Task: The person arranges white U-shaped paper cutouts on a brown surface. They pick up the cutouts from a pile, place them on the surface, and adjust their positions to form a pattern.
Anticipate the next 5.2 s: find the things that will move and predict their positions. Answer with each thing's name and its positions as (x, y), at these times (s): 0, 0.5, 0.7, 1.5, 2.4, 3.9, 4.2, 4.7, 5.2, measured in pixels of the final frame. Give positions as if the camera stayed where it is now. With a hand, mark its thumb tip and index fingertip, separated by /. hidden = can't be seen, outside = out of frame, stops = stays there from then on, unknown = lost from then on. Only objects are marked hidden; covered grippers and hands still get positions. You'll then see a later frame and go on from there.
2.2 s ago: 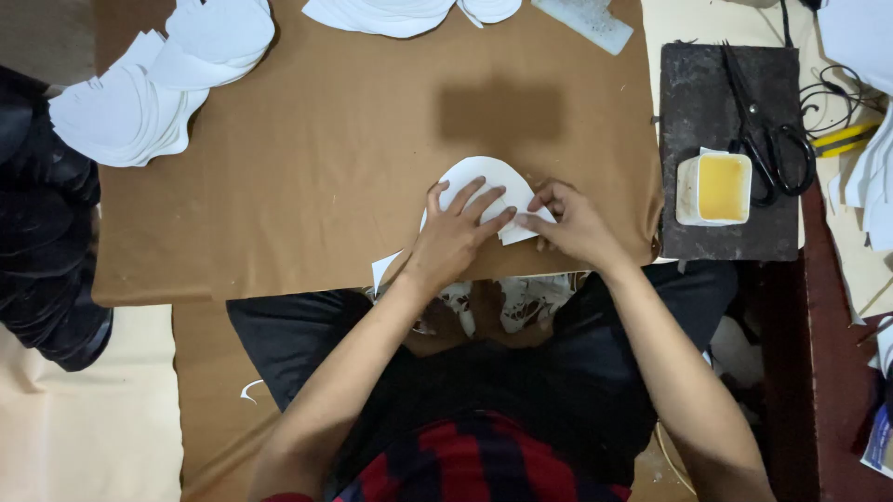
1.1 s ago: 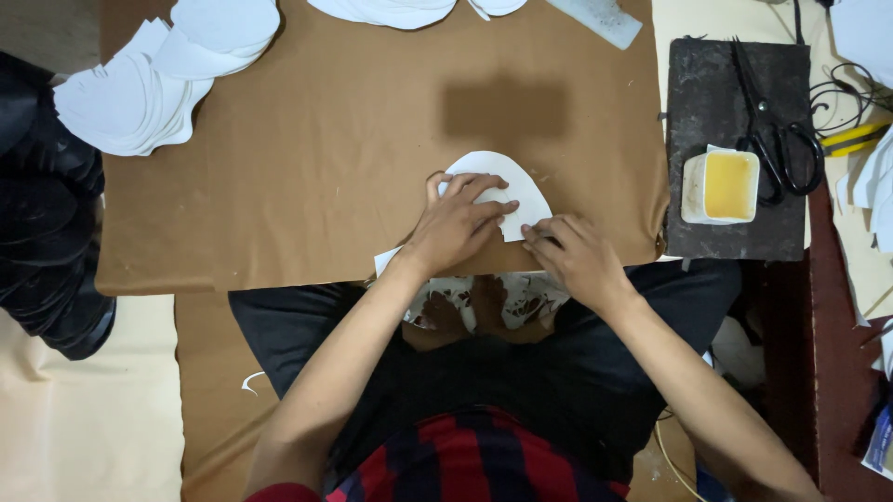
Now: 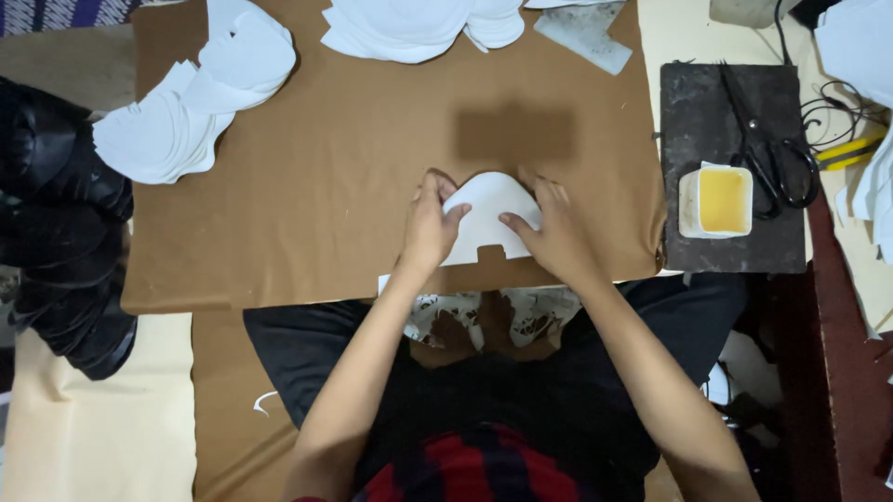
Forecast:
stack of white notched semicircular cutouts: (490, 213) (503, 228) (500, 236) (502, 236) (510, 220) (531, 247) (523, 262) (504, 213) outside
left hand: (470, 204)/(453, 188) (500, 220)/(484, 227) (498, 226)/(493, 225) (492, 225)/(476, 233) (501, 268)/(480, 241) (511, 263)/(503, 266) (519, 270)/(507, 270) (397, 173)/(397, 175) (414, 181)/(397, 166)
right hand: (499, 216)/(520, 175) (510, 216)/(513, 186) (505, 217)/(506, 184) (508, 233)/(513, 224) (509, 259)/(529, 244) (545, 259)/(549, 232) (534, 269)/(535, 248) (528, 210)/(525, 193) (418, 19)/(445, 4)

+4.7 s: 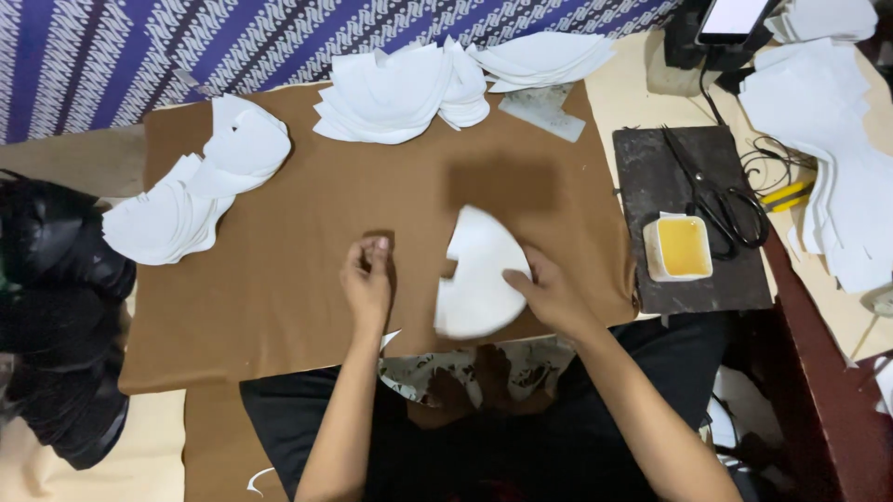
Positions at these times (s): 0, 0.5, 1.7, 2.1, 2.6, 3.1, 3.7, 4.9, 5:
stack of white notched semicircular cutouts: (483, 273) (390, 70) (386, 88) (386, 88) (386, 88) (386, 88) hidden hidden hidden
fanned pile of white semicircular cutouts: (381, 96) (381, 96) (381, 96) (381, 96) (381, 96) (381, 96) (378, 93) (363, 104) (364, 94)
left hand: (383, 242)/(383, 244) (398, 248)/(382, 236) (400, 240)/(401, 260) (399, 244)/(401, 255) (399, 249)/(383, 237) (385, 236)/(410, 255) (373, 102)/(371, 133) (359, 102)/(358, 118) (358, 99)/(361, 117)
right hand: (505, 269)/(501, 253) (394, 112)/(417, 97) (465, 241)/(464, 238) (473, 244)/(473, 243) (476, 244)/(479, 240) (721, 399)/(716, 420) (503, 219)/(509, 221) (503, 219)/(513, 216) (504, 219)/(514, 216)

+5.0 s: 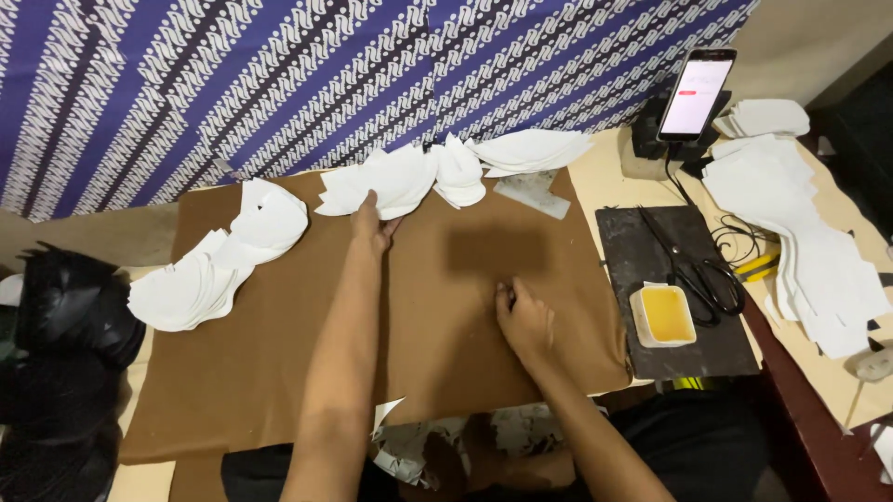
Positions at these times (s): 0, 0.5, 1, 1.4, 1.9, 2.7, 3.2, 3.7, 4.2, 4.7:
stack of white U-shaped cutouts: (244, 251) (244, 251) (238, 239) (248, 225) (239, 200) (428, 360) (454, 374) (414, 368) (437, 383) (437, 383)
stack of small white rounded notched cutouts: (271, 216) (271, 216) (274, 214) (276, 203) (301, 178) (465, 348) (491, 324) (474, 363) (505, 348) (523, 339)
left hand: (373, 187)/(373, 201) (320, 244)/(308, 246) (237, 247)/(257, 249) (261, 233)/(270, 249) (282, 182)/(269, 197) (440, 351)/(450, 349) (439, 346)/(432, 343) (451, 340)/(452, 335) (498, 358)/(439, 328) (509, 341)/(508, 327)
right hand: (501, 291)/(510, 288) (500, 290)/(508, 294) (502, 293)/(507, 291) (499, 294)/(507, 294) (501, 289)/(508, 295) (453, 396)/(465, 338) (493, 334)/(503, 323) (479, 408)/(505, 344) (514, 354)/(548, 313) (530, 342)/(528, 320)

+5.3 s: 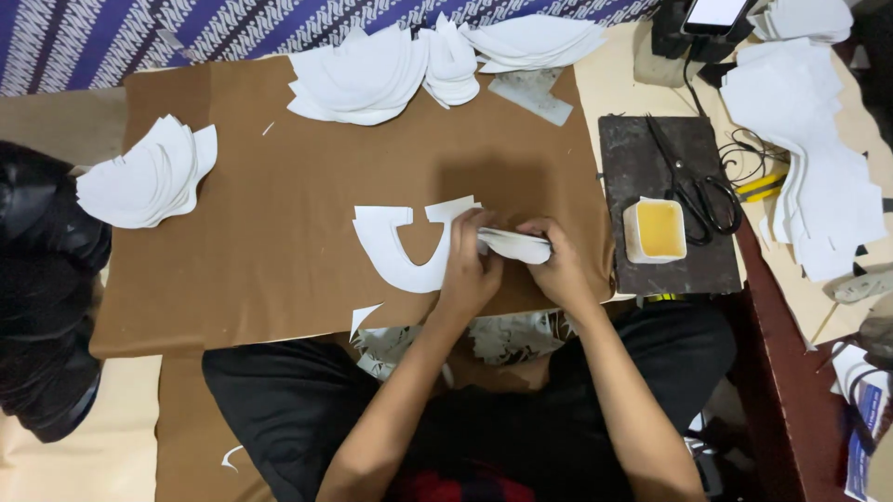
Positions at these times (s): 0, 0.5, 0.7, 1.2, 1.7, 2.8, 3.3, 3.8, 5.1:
stack of small white rounded notched cutouts: (515, 245) (524, 257) (526, 253) (526, 245) (530, 258) (560, 214) stops
left hand: (497, 261)/(497, 218) (508, 263)/(502, 220) (515, 265)/(514, 229) (514, 254)/(511, 233) (511, 269)/(515, 223) (403, 237)/(380, 232) (407, 227)/(380, 228) (390, 219)/(404, 221) (406, 254)/(414, 257)
right hand: (524, 254)/(521, 227) (526, 260)/(521, 230) (524, 257)/(514, 235) (526, 255)/(531, 231) (525, 259)/(531, 240) (449, 230)/(486, 219) (447, 235)/(485, 215) (430, 281)/(419, 254) (448, 298)/(438, 273)

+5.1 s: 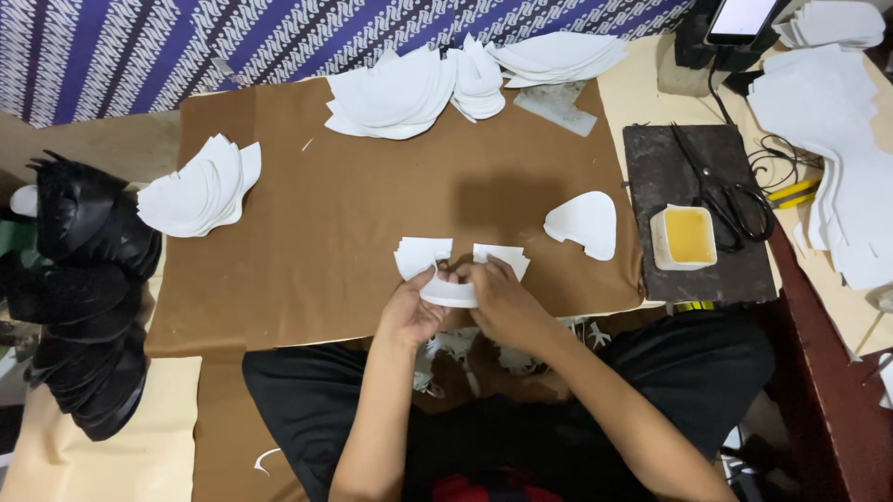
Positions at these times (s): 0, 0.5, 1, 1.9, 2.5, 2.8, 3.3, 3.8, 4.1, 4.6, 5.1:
stack of white U-shaped cutouts: (455, 286) (457, 244) (459, 289) (462, 289) (465, 273) (465, 272) (474, 209) (495, 273) (482, 296) (471, 287) (475, 287)
left hand: (434, 264)/(441, 266) (439, 226)/(446, 222) (441, 256)/(400, 244) (447, 264)/(399, 243) (492, 304)/(467, 274) (504, 300)/(471, 276) (478, 240)/(479, 228) (480, 241)/(460, 246) (464, 266)/(430, 260) (444, 265)/(396, 229) (468, 320)/(471, 281)
right hand: (476, 306)/(466, 280) (504, 249)/(488, 229) (480, 312)/(472, 270) (490, 271)/(512, 224) (524, 273)/(536, 255) (525, 276)/(533, 259) (545, 271)/(508, 277) (526, 260)/(574, 220) (503, 275)/(543, 249) (505, 268)/(543, 224) (480, 317)/(481, 279)

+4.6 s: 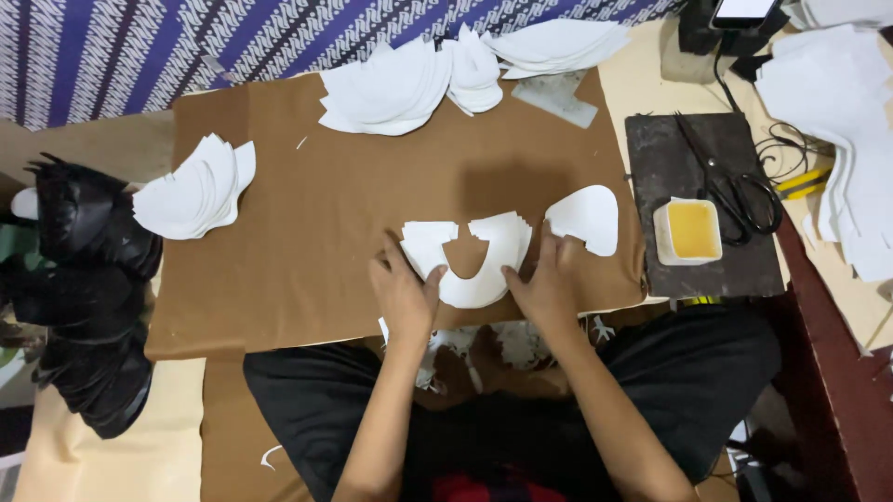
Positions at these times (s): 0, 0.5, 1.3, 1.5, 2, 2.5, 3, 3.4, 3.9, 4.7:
stack of white U-shaped cutouts: (469, 284) (474, 284) (472, 287) (470, 288) (469, 289) (471, 284) (475, 281) (465, 279) (459, 263) (450, 259)
stack of small white rounded notched cutouts: (586, 218) (586, 218) (586, 218) (586, 218) (586, 218) (586, 218) (586, 218) (586, 218) (578, 216) (551, 251)
left hand: (442, 263)/(391, 226) (467, 317)/(470, 278) (452, 244)/(451, 225) (454, 245)/(455, 229) (438, 232)/(425, 204) (421, 247)/(420, 254) (433, 258)/(426, 253) (422, 253)/(418, 247) (510, 286)/(481, 238) (489, 281)/(474, 244)
right hand: (504, 264)/(542, 218) (480, 314)/(479, 276) (488, 251)/(488, 228) (490, 245)/(489, 229) (493, 240)/(509, 212) (524, 247)/(539, 241) (510, 245)/(522, 232) (505, 258)/(518, 235) (586, 214)/(603, 181) (568, 277)/(557, 255)

